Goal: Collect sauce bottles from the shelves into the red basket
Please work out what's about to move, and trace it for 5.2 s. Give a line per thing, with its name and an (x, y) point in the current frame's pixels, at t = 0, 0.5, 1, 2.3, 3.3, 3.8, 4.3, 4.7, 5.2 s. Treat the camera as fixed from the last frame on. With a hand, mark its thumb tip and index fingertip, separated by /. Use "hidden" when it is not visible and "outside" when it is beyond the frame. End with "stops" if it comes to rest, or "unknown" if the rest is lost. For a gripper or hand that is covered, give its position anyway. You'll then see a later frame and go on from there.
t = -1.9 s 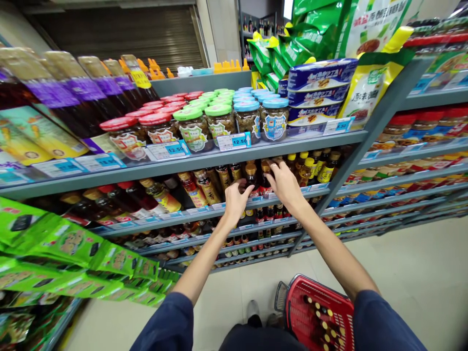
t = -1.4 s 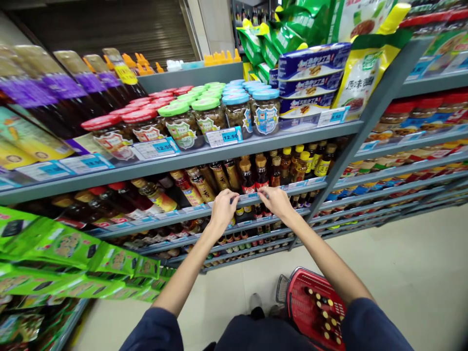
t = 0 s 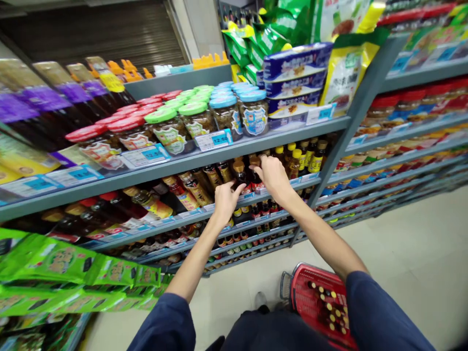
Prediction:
gold-capped sauce bottle with red, black and green label: hidden hidden (333, 306) (263, 298) outside (238, 340) (214, 334) (208, 340) (274, 323)
left hand: (244, 184)/(239, 186) (255, 304)/(251, 306) unknown
right hand: (249, 166)/(256, 161) (317, 305)/(319, 308) (327, 305)/(331, 304) (258, 278)/(266, 264) (190, 336)/(196, 313) (234, 328)/(237, 323) (204, 323)/(209, 320) (197, 328)/(202, 323) (270, 314)/(269, 306)

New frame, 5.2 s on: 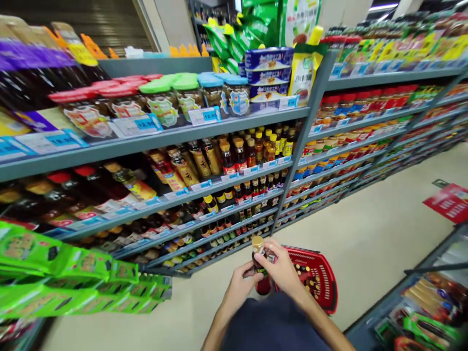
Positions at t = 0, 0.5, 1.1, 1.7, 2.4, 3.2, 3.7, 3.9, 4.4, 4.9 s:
gold-capped sauce bottle with red, black and green label: (260, 265) (293, 272) (225, 323) outside outside outside outside outside outside (174, 295)
left hand: (264, 275)/(264, 261) (300, 276)/(295, 261) (232, 329)/(236, 304) outside outside outside outside outside outside (178, 301)/(186, 288)
right hand: (257, 255)/(256, 252) (290, 254)/(288, 253) (219, 301)/(224, 295) outside outside outside outside outside outside (167, 286)/(172, 286)

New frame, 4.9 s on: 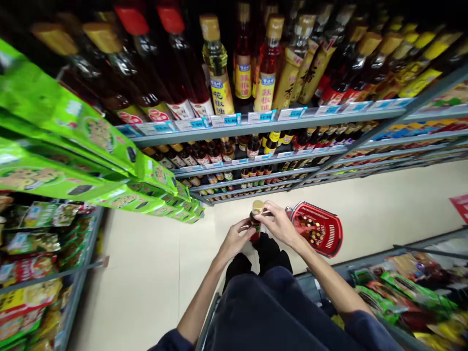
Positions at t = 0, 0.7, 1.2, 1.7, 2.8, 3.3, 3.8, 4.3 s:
gold-capped sauce bottle with red, black and green label: (255, 222) (244, 200) (237, 193) stops
left hand: (256, 228)/(256, 218) (245, 202)/(244, 198) (237, 193)/(237, 191) (236, 191)/(236, 188) (228, 197)/(228, 194) (228, 194)/(229, 192) (229, 192)/(226, 188) (231, 185)/(230, 187)
right hand: (257, 214)/(257, 215) (244, 201)/(244, 199) (236, 192)/(237, 187) (235, 188)/(236, 182) (237, 194)/(236, 191) (236, 193)/(236, 191) (236, 191)/(239, 186) (234, 185)/(237, 183)

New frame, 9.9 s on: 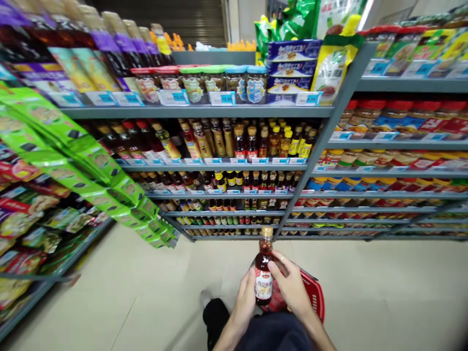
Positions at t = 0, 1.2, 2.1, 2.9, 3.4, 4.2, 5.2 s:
gold-capped dark sauce bottle with white and red label: (263, 268) (224, 255) (216, 262) (175, 193) (182, 183) (192, 183) (203, 183)
right hand: (269, 262)/(266, 249) (214, 252)/(217, 240) (208, 242)/(212, 230) (160, 184)/(166, 180) (174, 181)/(175, 176) (186, 178)/(189, 174) (199, 176)/(204, 177)

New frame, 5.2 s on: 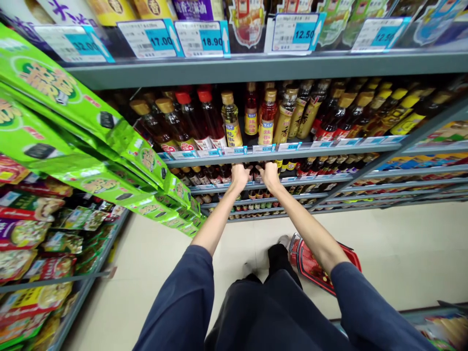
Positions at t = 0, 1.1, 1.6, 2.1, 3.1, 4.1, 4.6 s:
left hand: (252, 167)/(249, 170) (235, 186)/(236, 183) (239, 184)/(239, 183) (246, 182)/(245, 181) (252, 176)/(249, 180) unknown
right hand: (258, 166)/(260, 167) (258, 186)/(257, 182) (258, 188)/(257, 186) (265, 180)/(265, 177) (256, 174)/(262, 173) (323, 327)/(332, 340) (281, 205)/(280, 206)

